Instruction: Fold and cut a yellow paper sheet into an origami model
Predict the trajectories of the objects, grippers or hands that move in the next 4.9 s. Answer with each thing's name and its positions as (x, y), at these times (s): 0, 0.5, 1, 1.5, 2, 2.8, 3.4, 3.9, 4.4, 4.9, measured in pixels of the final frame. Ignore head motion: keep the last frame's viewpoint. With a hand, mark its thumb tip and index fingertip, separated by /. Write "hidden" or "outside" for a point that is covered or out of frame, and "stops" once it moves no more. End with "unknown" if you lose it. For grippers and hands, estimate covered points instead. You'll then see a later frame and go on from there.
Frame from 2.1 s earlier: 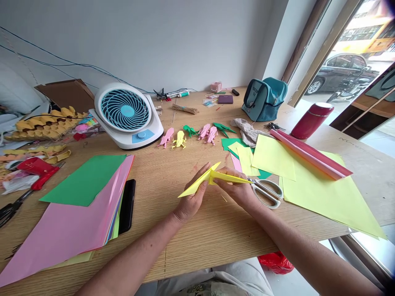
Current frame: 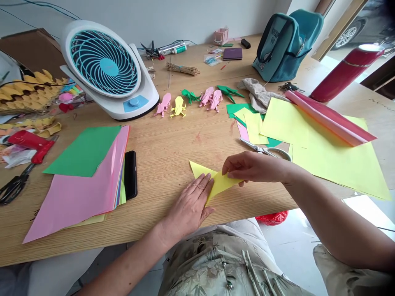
folded yellow origami paper: (215, 181) (210, 175) (212, 176) (215, 177) (216, 178) (213, 175) (213, 177) (217, 182) (220, 179) (220, 175)
left hand: (215, 208)/(215, 181) (213, 206)/(212, 187) (214, 208)/(215, 181) (219, 207)/(215, 180) (221, 210)/(215, 180) (222, 202)/(215, 181) (223, 212)/(218, 181) (226, 204)/(221, 172) (230, 207)/(221, 173) (229, 205)/(221, 172)
right hand: (229, 177)/(226, 180) (229, 183)/(220, 184) (228, 193)/(217, 188) (230, 188)/(220, 186) (236, 182)/(233, 181) (211, 199)/(208, 176) (213, 198)/(212, 172) (214, 198)/(213, 171) (231, 190)/(233, 164) (233, 193)/(234, 167)

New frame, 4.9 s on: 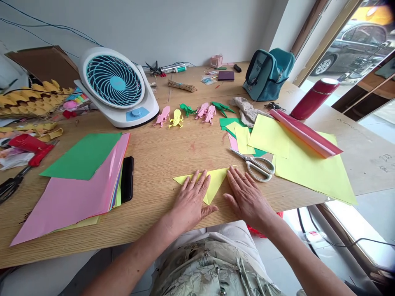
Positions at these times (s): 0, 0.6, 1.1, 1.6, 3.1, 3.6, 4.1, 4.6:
folded yellow origami paper: (211, 181) (208, 183) (211, 185) (209, 186) (206, 149) stops
left hand: (219, 209)/(213, 178) (219, 209)/(215, 180) (215, 200)/(210, 176) (208, 192)/(203, 172) (199, 146)/(197, 151) (201, 149)/(197, 153) (199, 147)/(197, 150) (198, 144)/(195, 149)
right hand: (223, 197)/(224, 174) (215, 177)/(212, 169) (216, 178)/(212, 166) (213, 177)/(215, 172) (201, 152)/(201, 150) (199, 152)/(202, 153) stops

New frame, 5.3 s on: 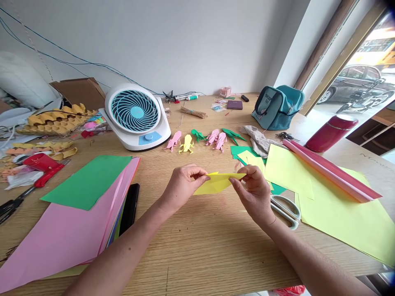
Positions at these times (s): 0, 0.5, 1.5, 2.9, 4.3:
folded yellow origami paper: (216, 183) (215, 184) (217, 196) (218, 185) (221, 214)
left hand: (208, 177)/(210, 179) (210, 179)/(209, 176) (213, 187)/(213, 183) (207, 176)/(210, 172) (209, 202)/(214, 200)
right hand: (232, 178)/(239, 177) (224, 184)/(225, 185) (223, 183)/(222, 181) (228, 195)/(224, 193) (228, 195)/(228, 188)

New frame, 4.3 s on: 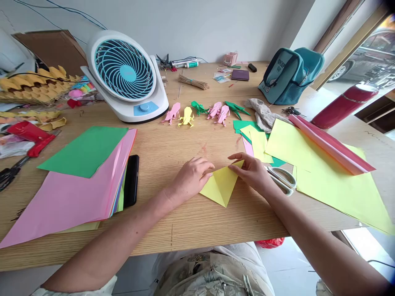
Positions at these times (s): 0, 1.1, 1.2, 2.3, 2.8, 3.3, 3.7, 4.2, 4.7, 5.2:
folded yellow origami paper: (220, 183) (211, 190) (212, 191) (212, 173) (212, 172) (212, 168) (210, 165) (210, 163) (208, 164) (216, 170)
left hand: (209, 172)/(214, 170) (209, 179)/(207, 183) (209, 180)/(206, 184) (195, 154)/(192, 158) (191, 151)/(191, 158) (210, 171)/(209, 165) (209, 167)/(208, 163) (214, 172)/(210, 164) (210, 171)/(209, 172) (214, 181)/(216, 164)
right hand: (228, 165)/(228, 159) (226, 176)/(229, 180) (226, 177)/(231, 182) (232, 165)/(232, 172) (232, 166)/(237, 174) (232, 164)/(237, 173) (231, 165)/(234, 169) (231, 166)/(236, 169) (228, 165)/(233, 172) (235, 160)/(238, 171)

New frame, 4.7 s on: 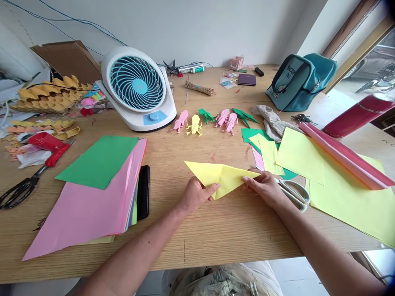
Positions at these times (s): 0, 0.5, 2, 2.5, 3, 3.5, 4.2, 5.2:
folded yellow origami paper: (220, 178) (227, 183) (227, 189) (225, 186) (227, 196) (227, 196) (229, 195) (225, 197)
left hand: (222, 186)/(220, 186) (226, 196)/(228, 178) (218, 186)/(219, 177) (214, 183)/(215, 183) (217, 188)/(220, 185) (218, 199)/(225, 191) (220, 203)/(228, 194) (214, 191)/(222, 187)
right hand: (240, 181)/(245, 187) (247, 175)/(249, 184) (246, 185)/(243, 188) (245, 193)/(240, 183) (239, 184)/(238, 178) (244, 185)/(246, 172) (244, 183)/(246, 179) (242, 196)/(234, 189)

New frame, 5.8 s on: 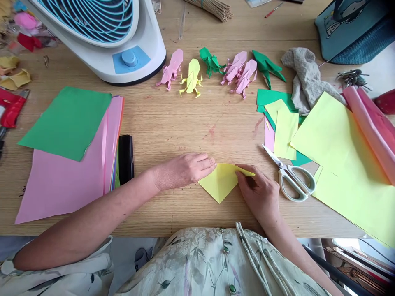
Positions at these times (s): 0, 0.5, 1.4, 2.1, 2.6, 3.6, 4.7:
right hand: (241, 173)/(236, 168) (244, 170)/(244, 168) (234, 192)/(222, 187) (236, 196)/(225, 193) (236, 196)/(226, 193) (238, 201)/(224, 195) (237, 201)/(225, 196)

